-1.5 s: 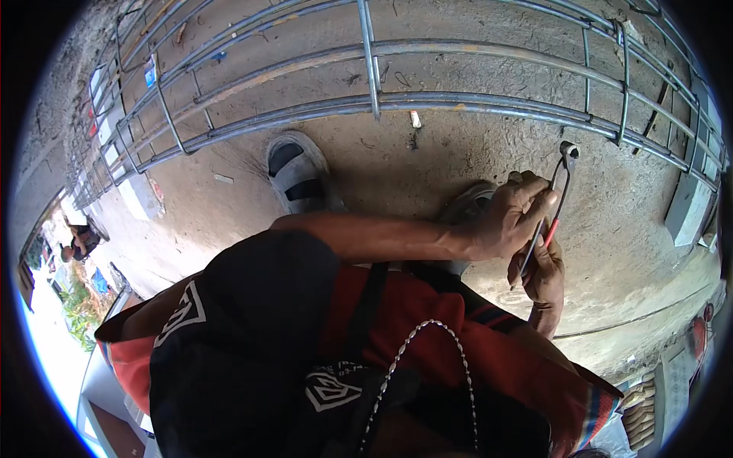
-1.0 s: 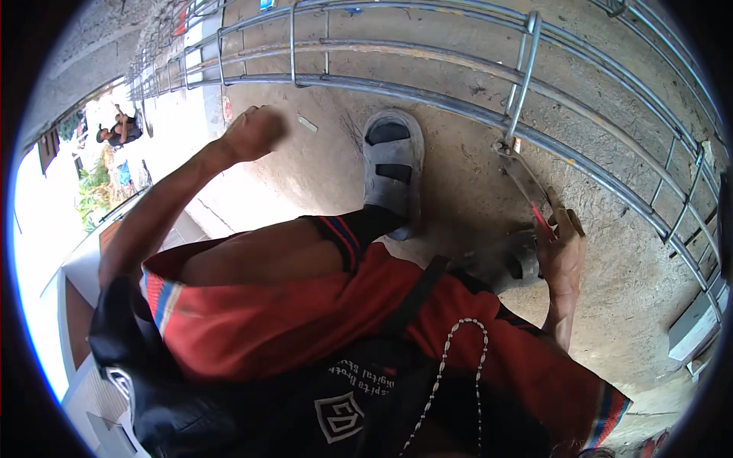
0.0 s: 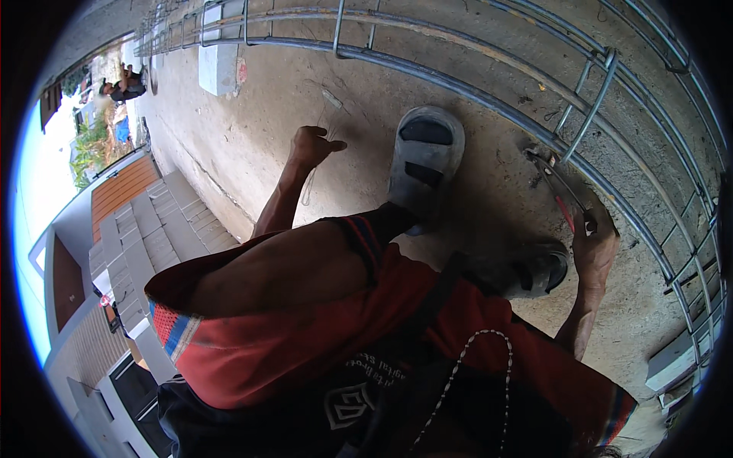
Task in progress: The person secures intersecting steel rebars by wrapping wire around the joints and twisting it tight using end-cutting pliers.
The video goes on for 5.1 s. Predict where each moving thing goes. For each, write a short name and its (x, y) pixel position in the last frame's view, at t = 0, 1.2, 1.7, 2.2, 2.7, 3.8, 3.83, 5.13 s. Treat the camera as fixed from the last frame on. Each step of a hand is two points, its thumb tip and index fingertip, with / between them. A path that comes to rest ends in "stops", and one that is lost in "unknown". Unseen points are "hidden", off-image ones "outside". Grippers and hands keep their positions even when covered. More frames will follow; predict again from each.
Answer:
thin tie wire: (317, 155) (306, 129) (324, 126) (436, 190) (507, 166) (512, 245) (518, 240) (556, 196)
left hand: (335, 139)/(323, 133) (307, 111)/(328, 121) (320, 130)/(337, 132) (394, 204)/(404, 200) (365, 111)/(361, 78) (481, 211)/(480, 189) (483, 212)/(481, 191) (556, 150)/(554, 128)
right hand: (577, 213)/(589, 193) (546, 193)/(560, 171) (486, 199)/(501, 162) (452, 128)/(414, 141) (521, 196)/(521, 183) (521, 307)/(513, 316) (524, 297)/(520, 302) (565, 256)/(568, 243)

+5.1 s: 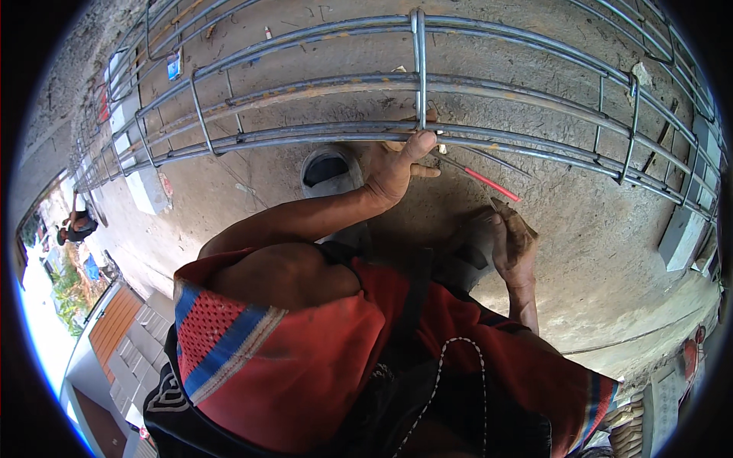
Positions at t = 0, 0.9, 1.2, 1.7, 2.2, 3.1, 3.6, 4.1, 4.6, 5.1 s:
thin tie wire: (458, 172) (433, 143) (430, 153) (421, 171) (421, 163) (411, 182) (411, 193) (425, 184) (482, 176) (442, 162)
left hand: (427, 134)/(428, 112) (417, 140)/(412, 120) (421, 153)/(421, 135) (409, 184)/(419, 153) (406, 133)/(434, 152) (411, 172)/(423, 180) (409, 198)/(418, 191) (412, 211)/(409, 223) (421, 240)/(412, 259) (402, 254)/(393, 268)
right hand: (500, 218)/(497, 205) (459, 174)/(453, 157) (454, 195)/(445, 178) (416, 214)/(416, 182) (419, 211)/(422, 180) (437, 169)/(444, 154) (420, 174)/(440, 155) (430, 172)/(445, 150) (457, 155)/(440, 178) (471, 161)/(442, 177)

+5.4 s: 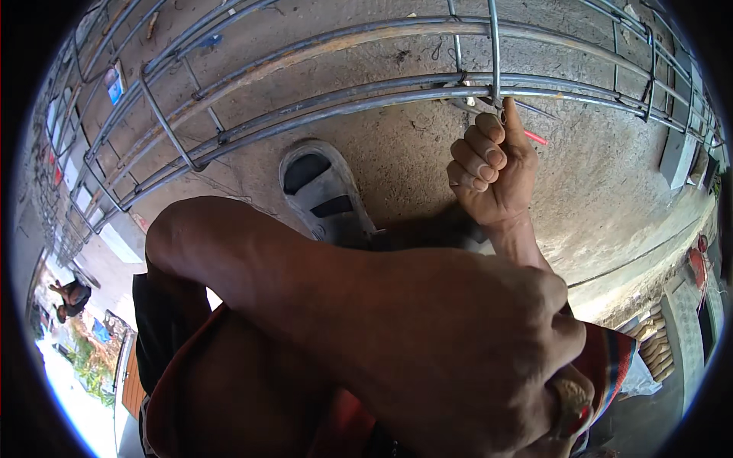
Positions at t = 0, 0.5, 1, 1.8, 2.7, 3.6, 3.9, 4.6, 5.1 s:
end-cutting pliers with one red handle: (504, 118) (474, 103) (476, 128) (520, 159) (521, 149) (523, 161) (512, 161) stops
thin tie wire: (499, 112) (467, 106) (467, 106) (490, 113) (486, 108) (482, 107) (458, 119) (468, 112) (480, 109)
left hand: (510, 398)/(523, 362) (483, 196)/(463, 191) (474, 159)/(465, 162) (519, 152)/(513, 169) (528, 137)/(520, 161) (554, 141)/(529, 165) (548, 134)/(549, 149) (470, 134)/(467, 106) (477, 142)/(486, 130)
right hand: (514, 101)/(499, 134) (524, 135)/(530, 104) (521, 160)/(526, 150) (547, 199)/(534, 194) (567, 186)/(555, 176) (558, 199)/(538, 223) (529, 191)/(519, 236) (535, 225)/(511, 208) (537, 209)/(501, 204)

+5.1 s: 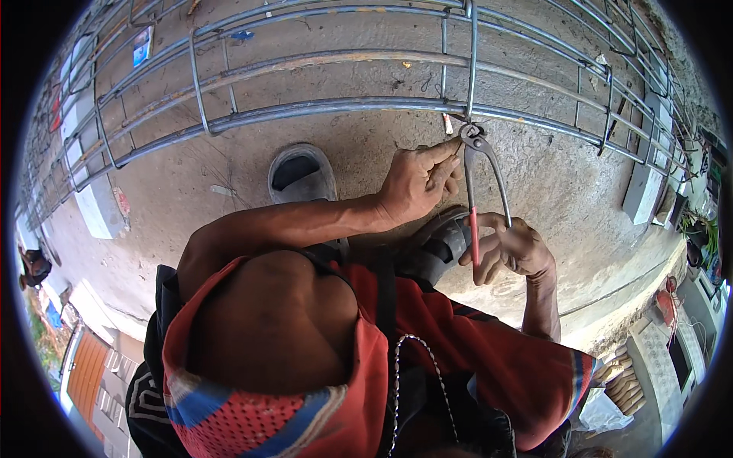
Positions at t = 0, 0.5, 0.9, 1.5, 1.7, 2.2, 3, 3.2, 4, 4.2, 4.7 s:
end-cutting pliers with one red handle: (484, 185) (478, 186) (482, 190) (482, 192) (473, 190) (486, 195) (504, 188) (490, 193) (473, 196) (477, 193) (483, 191)
thin tie wire: (458, 137) (457, 141) (457, 140) (455, 142) (451, 139) (467, 130) (475, 130) (475, 133) (470, 131) (464, 129) (459, 131)
left hand: (454, 161)/(461, 153) (453, 164)/(460, 149) (455, 163)/(462, 156) (457, 165)/(463, 157) (453, 166)/(459, 161) (501, 138)/(494, 165) (519, 157)/(510, 166) (509, 158)/(504, 165) (508, 154)/(488, 174) (506, 139)/(490, 165) (509, 142)/(502, 159)
right hand: (502, 222)/(470, 221) (493, 220)/(462, 214) (511, 218)/(479, 191) (508, 211)/(477, 185) (483, 206)/(454, 223) (488, 245)/(472, 243) (505, 242)/(516, 247) (484, 244)/(479, 271) (465, 243)/(450, 261) (460, 247)/(486, 215) (486, 230)/(504, 221)

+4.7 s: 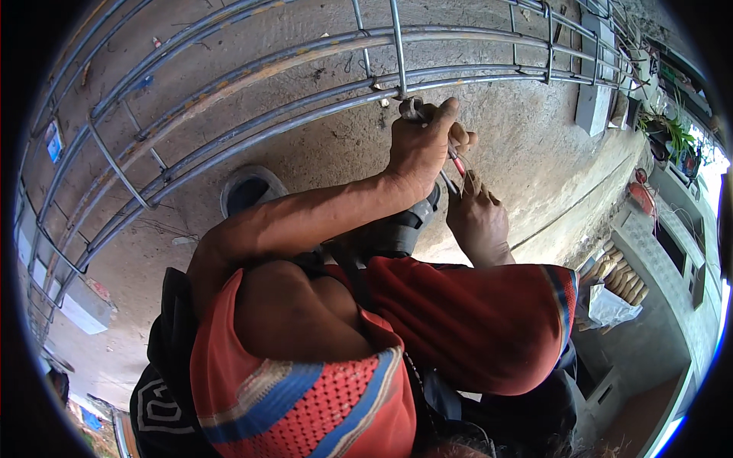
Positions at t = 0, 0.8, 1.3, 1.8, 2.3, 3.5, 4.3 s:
end-cutting pliers with one red handle: (443, 155) (412, 154) (439, 169) (434, 168) (427, 153) (421, 171) (459, 152)
thin tie wire: (404, 101) (407, 102) (409, 103) (400, 106) (401, 101) hidden (389, 114)
left hand: (461, 104)/(456, 122) (426, 87)/(428, 122) (451, 107)/(450, 137) (460, 113)/(457, 125) (456, 118)/(447, 134) (423, 142)/(439, 143) (374, 124)/(379, 122)
right hand: (454, 189)/(471, 175) (442, 204)/(485, 170) (468, 175)/(450, 236) (461, 201)/(450, 195) (447, 207)/(429, 208) (430, 227)/(432, 204) (457, 172)/(449, 161)

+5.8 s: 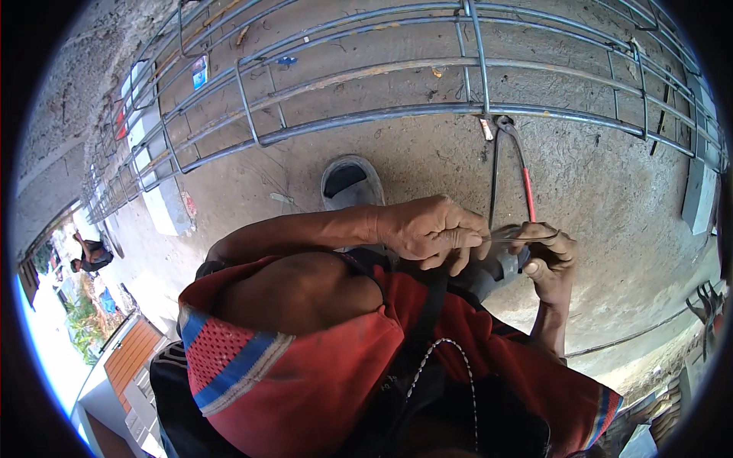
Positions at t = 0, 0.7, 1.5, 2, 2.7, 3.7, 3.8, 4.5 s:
thin tie wire: (504, 239) (480, 221) (274, 154) (287, 138) (277, 155) (268, 165) (270, 159) (272, 149)
left hand: (479, 242)/(475, 258) (453, 218)/(453, 213) (267, 159)/(265, 144) (285, 147)/(288, 136) (257, 159)/(289, 147) (279, 174)/(286, 170) (281, 170)/(286, 165) (254, 164)/(251, 167)
right hand: (517, 269)/(513, 247) (516, 215)/(509, 208) (359, 64)/(346, 62) (292, 111)/(295, 107) (285, 176)/(286, 157) (272, 157)/(269, 147) (272, 153)/(266, 139) (290, 166)/(300, 156)

